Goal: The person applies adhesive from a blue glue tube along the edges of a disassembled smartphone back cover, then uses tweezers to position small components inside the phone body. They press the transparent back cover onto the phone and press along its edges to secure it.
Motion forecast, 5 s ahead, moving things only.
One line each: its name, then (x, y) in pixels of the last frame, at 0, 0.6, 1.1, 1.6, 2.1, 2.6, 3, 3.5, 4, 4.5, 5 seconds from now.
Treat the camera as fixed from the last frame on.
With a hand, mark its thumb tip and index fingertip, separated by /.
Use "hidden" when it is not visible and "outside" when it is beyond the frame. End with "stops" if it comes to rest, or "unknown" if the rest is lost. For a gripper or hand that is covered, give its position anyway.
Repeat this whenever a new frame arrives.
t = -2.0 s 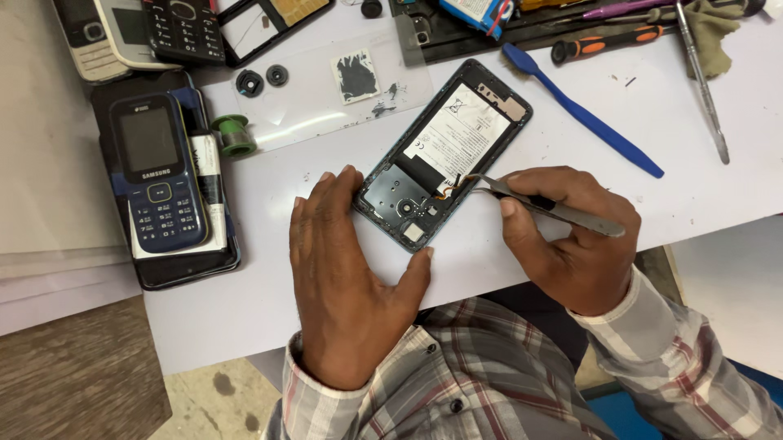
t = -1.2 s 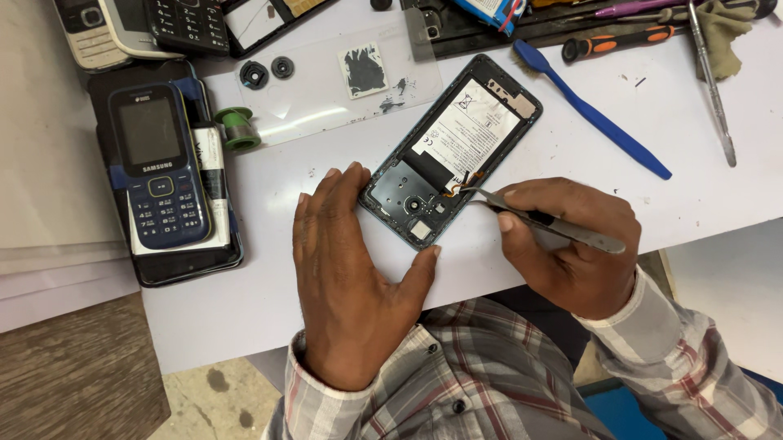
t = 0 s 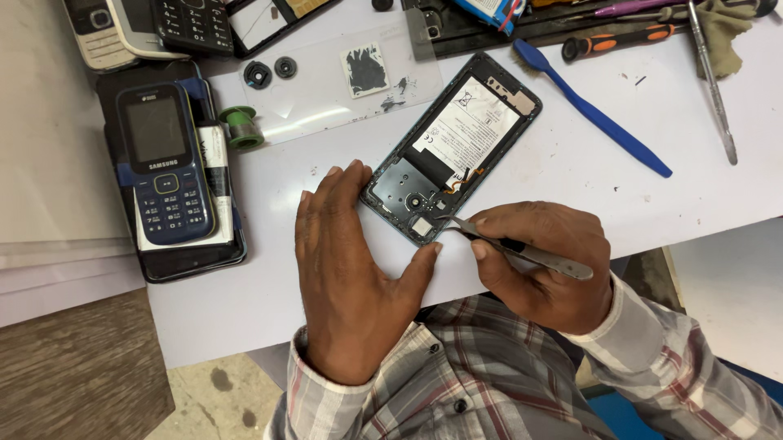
curved metal tweezers with black grip: (515, 247) (508, 251) (507, 253) (508, 254) (494, 229) (498, 225) (488, 221) (472, 210) (480, 215) (555, 188) (552, 200)
left hand: (433, 250)/(355, 166) (432, 251)/(356, 165) (427, 256)/(361, 165) (428, 255)/(360, 167) (434, 251)/(363, 166) (434, 250)/(363, 167) (433, 250)/(363, 165) (433, 249)/(364, 165) (436, 248)/(365, 165) (437, 250)/(364, 166) (437, 251)/(399, 169)
right hand: (476, 241)/(487, 224) (470, 247)/(479, 229) (469, 249)/(478, 231) (468, 251)/(476, 232) (461, 242)/(461, 221) (462, 237)/(461, 213) (457, 235)/(456, 212) (444, 227)/(443, 204) (451, 230)/(448, 209) (510, 193)/(517, 175) (518, 203)/(524, 183)

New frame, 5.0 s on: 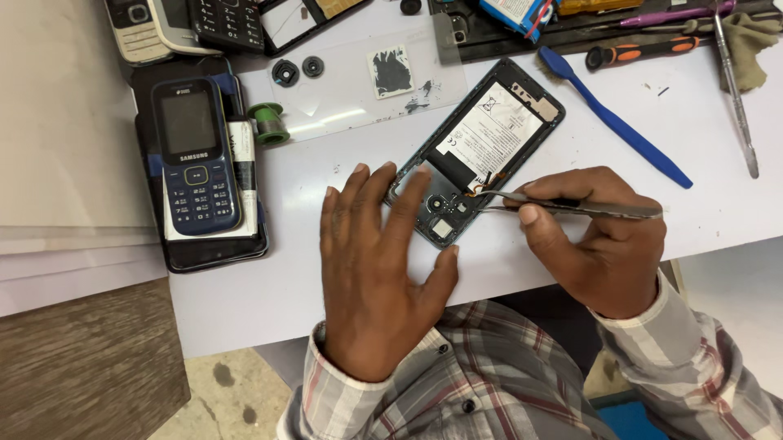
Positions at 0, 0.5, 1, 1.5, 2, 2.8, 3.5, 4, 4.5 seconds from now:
curved metal tweezers with black grip: (568, 207) (570, 208) (578, 202) (612, 184) (609, 182) (471, 199) (471, 159) (630, 127) (629, 128)
left hand: (450, 253)/(416, 170) (462, 242)/(437, 181) (468, 242)/(408, 147) (473, 227)/(439, 151) (468, 223)/(440, 161) (466, 229)/(423, 190) (460, 230)/(430, 170) (454, 231)/(432, 169) (472, 244)/(436, 172)
right hand: (533, 209)/(540, 189) (534, 209)/(540, 191) (539, 203)/(545, 189) (580, 181)/(576, 188) (604, 173)/(571, 191) (475, 217)/(474, 199) (472, 190)/(456, 167) (640, 103)/(598, 160) (641, 109)/(587, 146)

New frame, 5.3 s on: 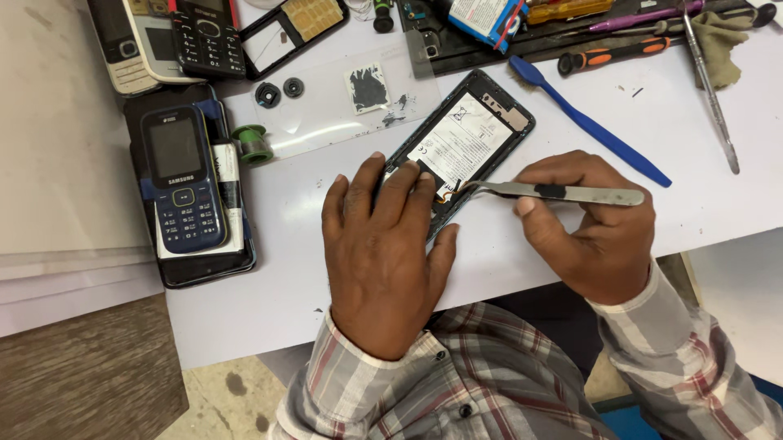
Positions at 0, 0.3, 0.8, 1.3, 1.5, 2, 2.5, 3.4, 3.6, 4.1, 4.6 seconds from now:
curved metal tweezers with black grip: (553, 192) (550, 191) (560, 182) (570, 171) (574, 167) (587, 158) (595, 154) (628, 148) (624, 150) (602, 150) (608, 151)
transparent phone back cover: (344, 97) (344, 97) (344, 97) (344, 97) (344, 97) (344, 97) (344, 97) (344, 97) (344, 97) (358, 101) (356, 47)
right hand: (525, 199)/(530, 179) (522, 196)/(526, 176) (528, 188)/(533, 171) (542, 173)/(546, 160) (546, 170)/(551, 157) (557, 160)/(563, 154) (564, 157)/(572, 149) (595, 151)/(616, 131) (589, 144)/(606, 132) (573, 150)/(588, 136) (580, 153)/(592, 139)

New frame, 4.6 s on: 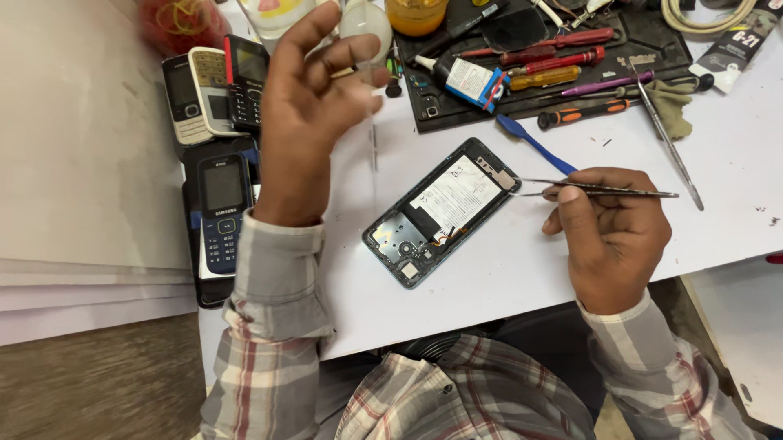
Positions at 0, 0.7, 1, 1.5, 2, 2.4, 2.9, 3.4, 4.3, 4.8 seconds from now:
curved metal tweezers with black grip: (596, 189) (449, 144) (486, 122) (511, 128) (506, 136) (499, 141) (503, 138) (497, 145) (531, 131) (552, 123)
transparent phone back cover: (372, 104) (352, 98) (392, 75) (438, 19) (430, 29) (436, 38) (430, 32) (438, 36) (413, 170) (407, 170)
left hand: (373, 99)/(342, 18) (284, 86)/(363, 43) (333, 92)/(391, 71) (415, 156)/(431, 145) (423, 166)/(431, 154) (424, 161)/(433, 155) (423, 154)/(431, 149) (431, 156)/(435, 151) (353, 122)/(401, 139) (357, 115)/(377, 122)
right hand: (570, 191)/(580, 179) (424, 163)/(420, 171) (455, 141)/(456, 152) (482, 146)/(466, 146) (477, 152)/(462, 151) (475, 156)/(456, 150) (476, 150)/(464, 154) (461, 156)/(461, 156) (475, 153)/(460, 124) (564, 90)/(523, 97)

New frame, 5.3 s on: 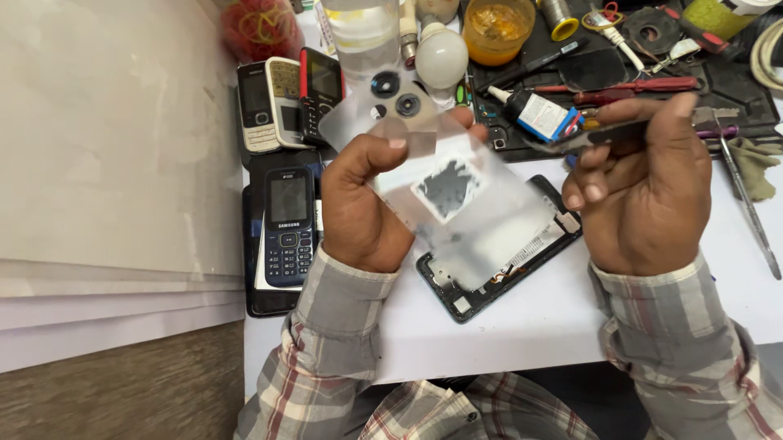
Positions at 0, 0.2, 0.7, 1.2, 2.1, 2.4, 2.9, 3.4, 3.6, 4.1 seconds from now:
curved metal tweezers with black grip: (618, 132) (621, 134) (578, 182) (510, 220) (507, 223) (507, 227) (509, 232) (576, 157) (562, 166) (553, 180)
transparent phone back cover: (434, 171) (435, 183) (429, 192) (436, 179) (435, 179) (435, 179) (429, 177) (420, 169) (405, 161) (391, 143)
left hand: (393, 144)/(422, 129) (392, 139)/(460, 115) (334, 106)/(449, 107) (350, 106)/(455, 113) (349, 113)/(452, 116) (353, 111)/(453, 118) (342, 109)/(446, 109) (322, 106)/(436, 98) (309, 106)/(417, 88) (292, 104)/(412, 83)
right hand: (690, 117)/(616, 139) (647, 120)/(628, 135) (578, 185)/(574, 183) (507, 231)/(498, 211) (500, 237)/(486, 215) (502, 239)/(486, 218) (507, 238)/(493, 223) (593, 144)/(570, 159) (554, 176)/(545, 162) (550, 183)/(539, 186)

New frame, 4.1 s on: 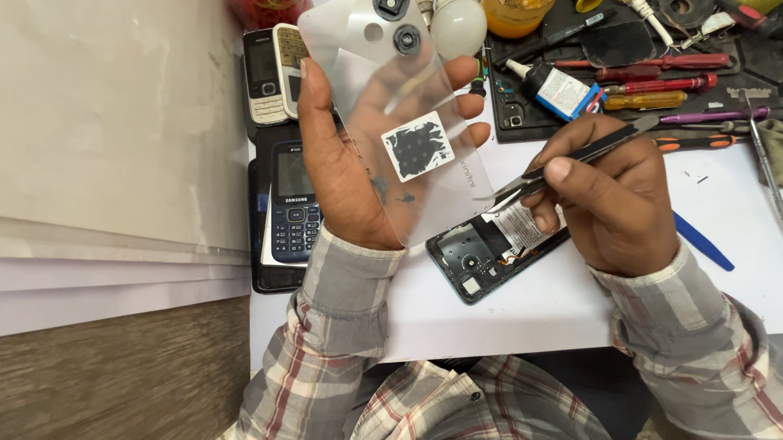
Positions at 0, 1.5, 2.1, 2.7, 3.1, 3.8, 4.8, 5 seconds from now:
curved metal tweezers with black grip: (566, 163) (569, 170) (571, 170) (570, 172) (553, 188) (515, 198) (538, 246) (539, 247)
left hand: (299, 75)/(425, 56) (297, 86)/(417, 65) (298, 88)/(415, 54) (294, 89)/(413, 54) (292, 86)/(410, 53) (293, 94)/(414, 73) (284, 89)/(405, 62) (299, 86)/(416, 65)
right hand: (564, 165)/(551, 169) (565, 178)/(556, 178) (565, 184)/(558, 178) (557, 185)/(553, 180) (539, 199)/(531, 188) (484, 201)/(495, 230) (500, 198)/(486, 214) (500, 201)/(492, 226)

